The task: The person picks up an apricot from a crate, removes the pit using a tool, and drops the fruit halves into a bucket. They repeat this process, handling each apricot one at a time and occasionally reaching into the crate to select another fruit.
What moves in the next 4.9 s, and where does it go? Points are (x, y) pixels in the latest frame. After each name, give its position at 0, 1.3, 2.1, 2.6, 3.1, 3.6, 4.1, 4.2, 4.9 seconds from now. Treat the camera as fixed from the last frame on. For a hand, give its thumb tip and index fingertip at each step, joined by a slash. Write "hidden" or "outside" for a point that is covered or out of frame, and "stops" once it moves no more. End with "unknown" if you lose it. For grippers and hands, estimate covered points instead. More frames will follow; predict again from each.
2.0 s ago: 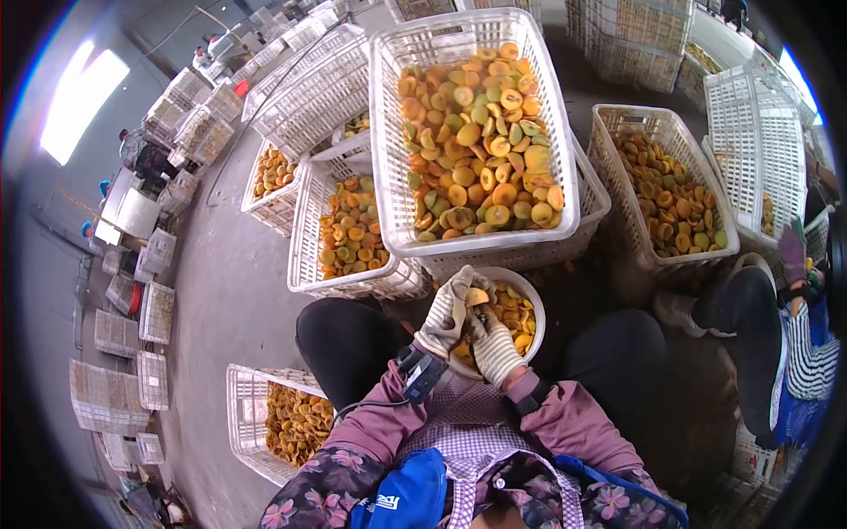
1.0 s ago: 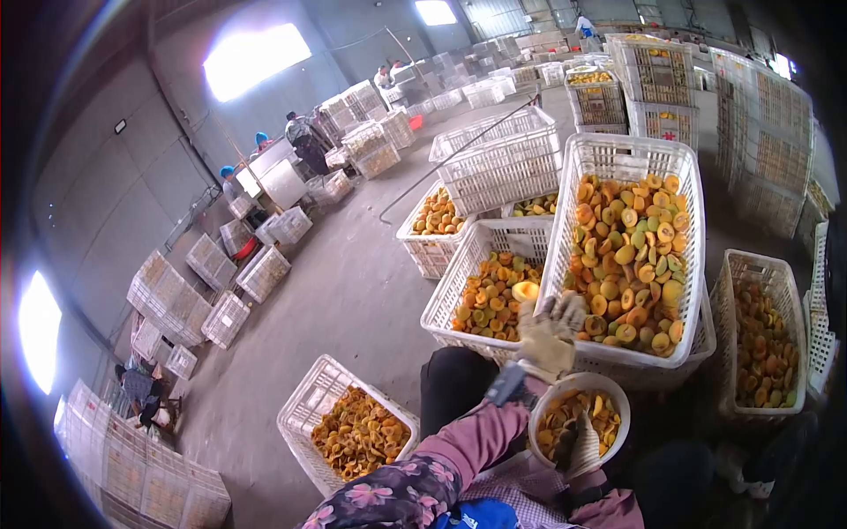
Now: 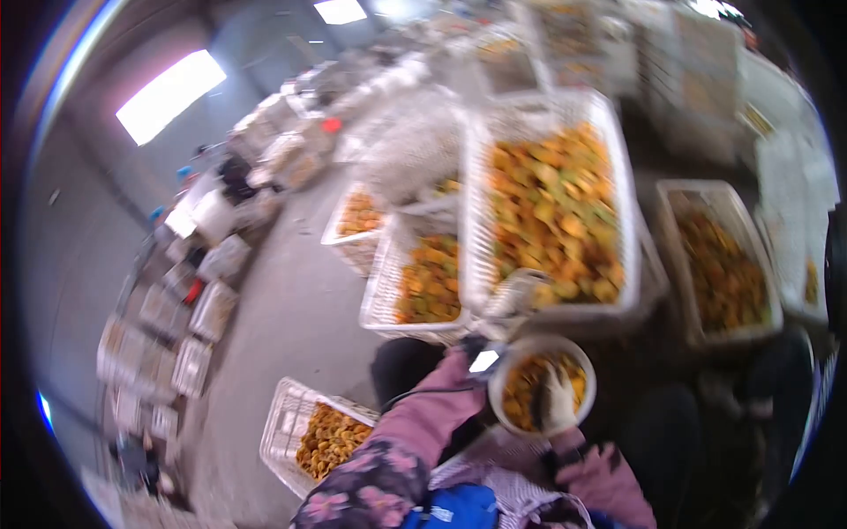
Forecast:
metal pitting tool: (544, 381) (532, 379) (540, 366) (530, 379) (531, 381) (523, 384) (533, 377) (535, 376) (528, 384)
left hand: (527, 311)/(542, 296) (501, 264)/(512, 261) (530, 348)/(534, 335) (537, 347)/(542, 355) (504, 270)/(507, 264) (520, 277)/(515, 275) (531, 340)/(544, 330) (518, 342)/(539, 339) (532, 347)/(540, 361)
right hand: (545, 372)/(540, 363) (539, 371)/(526, 387) (536, 368)/(540, 358) (524, 384)/(532, 381) (538, 369)/(525, 391) (529, 368)/(522, 385) (534, 377)/(539, 362) (529, 378)/(537, 368) (523, 382)/(516, 381)

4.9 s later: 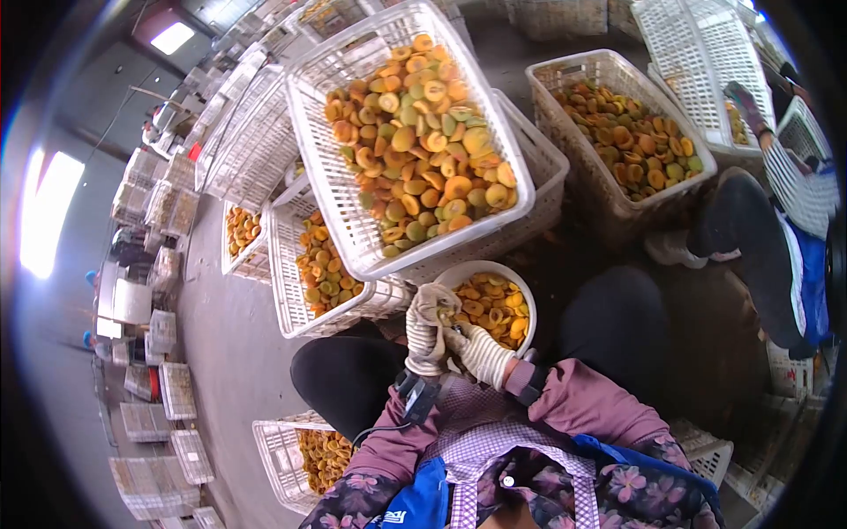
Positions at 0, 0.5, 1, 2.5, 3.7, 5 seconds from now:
metal pitting tool: (453, 331) (452, 324) (450, 317) (450, 328) (446, 337) (457, 313)
apricot half: hidden hidden hidden (441, 312) (310, 261) hidden
left hand: (431, 295)/(450, 304) (449, 305)/(455, 324) (426, 222)/(419, 214) (426, 296)/(441, 299) (328, 255)/(347, 236) (425, 270)/(437, 273)
right hand: (445, 332)/(438, 333) (440, 350)/(434, 362) (452, 311)/(450, 333) (441, 335)/(440, 330) (447, 329)/(446, 349) (449, 322)/(451, 305)

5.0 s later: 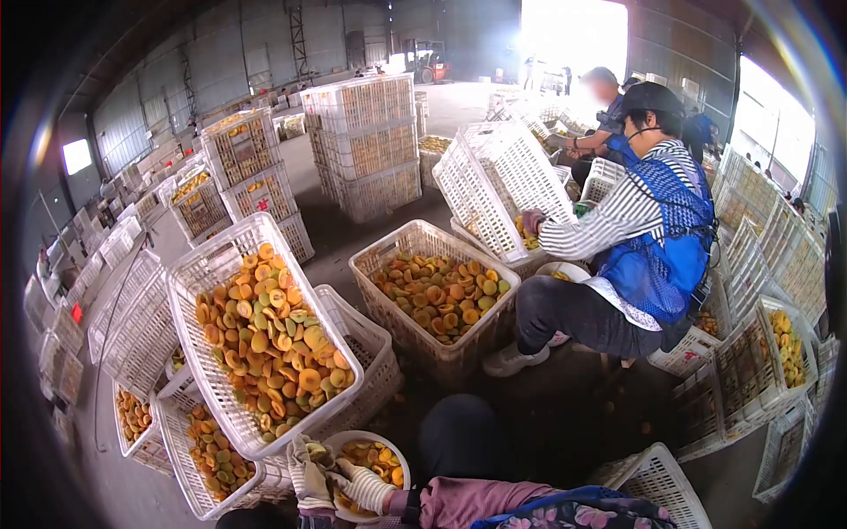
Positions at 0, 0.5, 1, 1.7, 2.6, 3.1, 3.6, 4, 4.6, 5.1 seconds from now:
metal pitting tool: (333, 469) (334, 466) (337, 469) (340, 473) (343, 481) (335, 496) (338, 470) (341, 465) (336, 474) (339, 489)
apricot half: (318, 452) (324, 456) (321, 457) (317, 462) (325, 479) (331, 489) hidden hidden hidden hidden
left hand: (297, 441)/(307, 442) (306, 458)/(312, 448) (315, 462)/(309, 443) (299, 450)/(311, 450) (321, 450)/(324, 448) (339, 468)/(343, 475) (319, 388)/(322, 371) (300, 393)/(299, 387) (314, 462)/(315, 449) (315, 466)/(321, 461)
right hand: (330, 477)/(328, 466) (327, 468)/(328, 457) (336, 477)/(332, 467) (339, 472)/(341, 465) (334, 491)/(336, 486) (324, 503)/(311, 502) (336, 468)/(331, 484) (336, 464)/(330, 470) (334, 476)/(332, 471) (330, 491)/(329, 493)

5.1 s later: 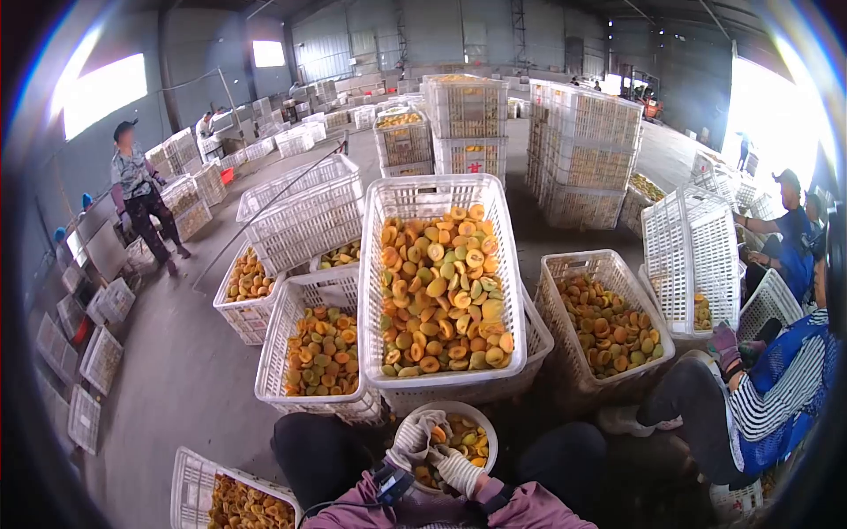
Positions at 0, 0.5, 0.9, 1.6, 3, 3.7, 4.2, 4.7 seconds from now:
metal pitting tool: (434, 451) (439, 435) (440, 435) (446, 435) (442, 435) (454, 416) (444, 441) (439, 433)
apricot half: hidden hidden hidden (445, 422) (337, 335) hidden hidden hidden
apricot half: hidden hidden hidden hidden hidden (458, 401) (447, 425) (379, 321)
left hand: (433, 422)/(440, 420) (416, 373)/(405, 366) (422, 368)/(406, 354) (434, 403)/(453, 409) (405, 351)/(399, 335) (451, 392)/(460, 385) (444, 408)/(452, 415) (397, 337)/(394, 326)
right hand: (426, 449)/(421, 449) (440, 432)/(435, 444) (440, 435)/(433, 445) (441, 432)/(441, 425) (441, 438)/(433, 455) (448, 427)/(447, 421) (437, 445)/(440, 435) (439, 436)/(433, 454)

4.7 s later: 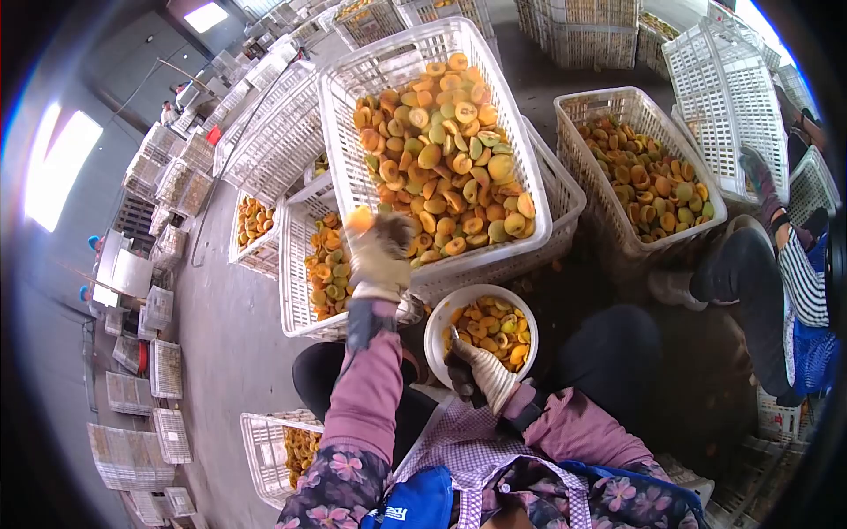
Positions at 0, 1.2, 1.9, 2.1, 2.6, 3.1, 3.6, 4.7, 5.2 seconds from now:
metal pitting tool: (455, 339) (461, 351) (463, 330) (461, 330) (456, 332) (446, 349) (463, 331) (470, 332) (464, 323)
apricot half: hidden (459, 338) (457, 325) (459, 324) (463, 319) (436, 341) hidden hidden hidden
apricot half: hidden hidden hidden hidden (445, 298) (426, 301) (459, 324) (325, 244) hidden
left hand: (384, 232)/(381, 218) (450, 310)/(466, 321) (424, 236)/(437, 237) (459, 243)/(464, 238) (434, 285)/(439, 276) (415, 293)/(432, 297) (439, 305)/(463, 308) (356, 225)/(337, 232) (442, 214)/(439, 204)
right hand: (456, 342)/(452, 366) (453, 354)/(450, 356) (468, 336)/(458, 360) (471, 330)/(456, 357) (462, 342)/(457, 360) (459, 361)/(456, 383) (461, 341)/(465, 336) (477, 333)/(464, 358) (467, 323)/(460, 349)

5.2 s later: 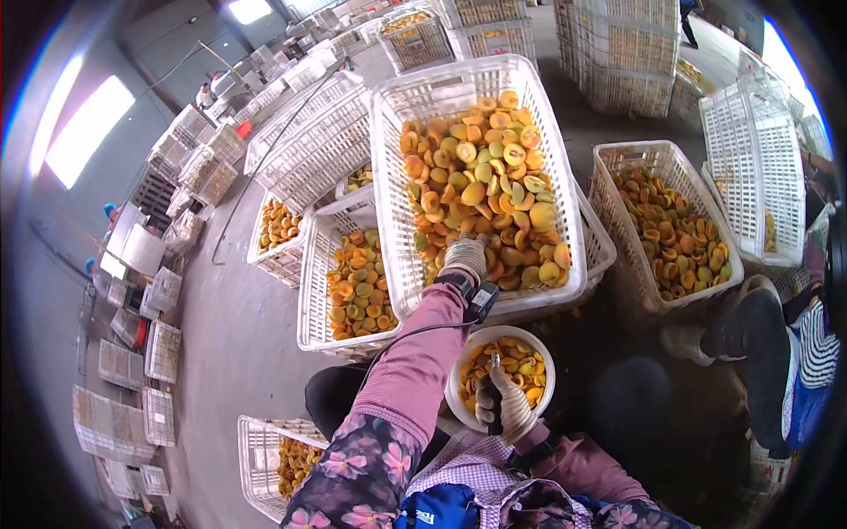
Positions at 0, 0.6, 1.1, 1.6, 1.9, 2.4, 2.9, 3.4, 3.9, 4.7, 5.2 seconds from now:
metal pitting tool: (495, 366) (496, 368) (498, 369) (482, 390) (490, 384) (510, 373) (508, 380) (506, 376) (504, 372) (501, 363) (485, 373)
apricot half: hidden hidden hidden hidden hidden hidden hidden hidden hidden (461, 244) (479, 364)
left hand: (479, 253)/(477, 242) (491, 362)/(501, 343) (471, 343)/(491, 353) (464, 335)/(480, 361) (409, 288)/(426, 290) (483, 358)/(492, 340) (489, 271)/(500, 260) (480, 298)/(480, 290) (407, 269)/(420, 267) (466, 255)/(466, 241) (461, 345)/(483, 347)
right hand: (498, 367)/(488, 390) (497, 375)/(490, 360) (488, 382)/(494, 368) (489, 393)/(484, 420) (503, 383)/(493, 408) (522, 374)/(507, 399) (504, 365)/(487, 373) (545, 354)/(530, 351) (506, 375)/(495, 390) (502, 366)/(494, 381) (483, 382)/(487, 369)

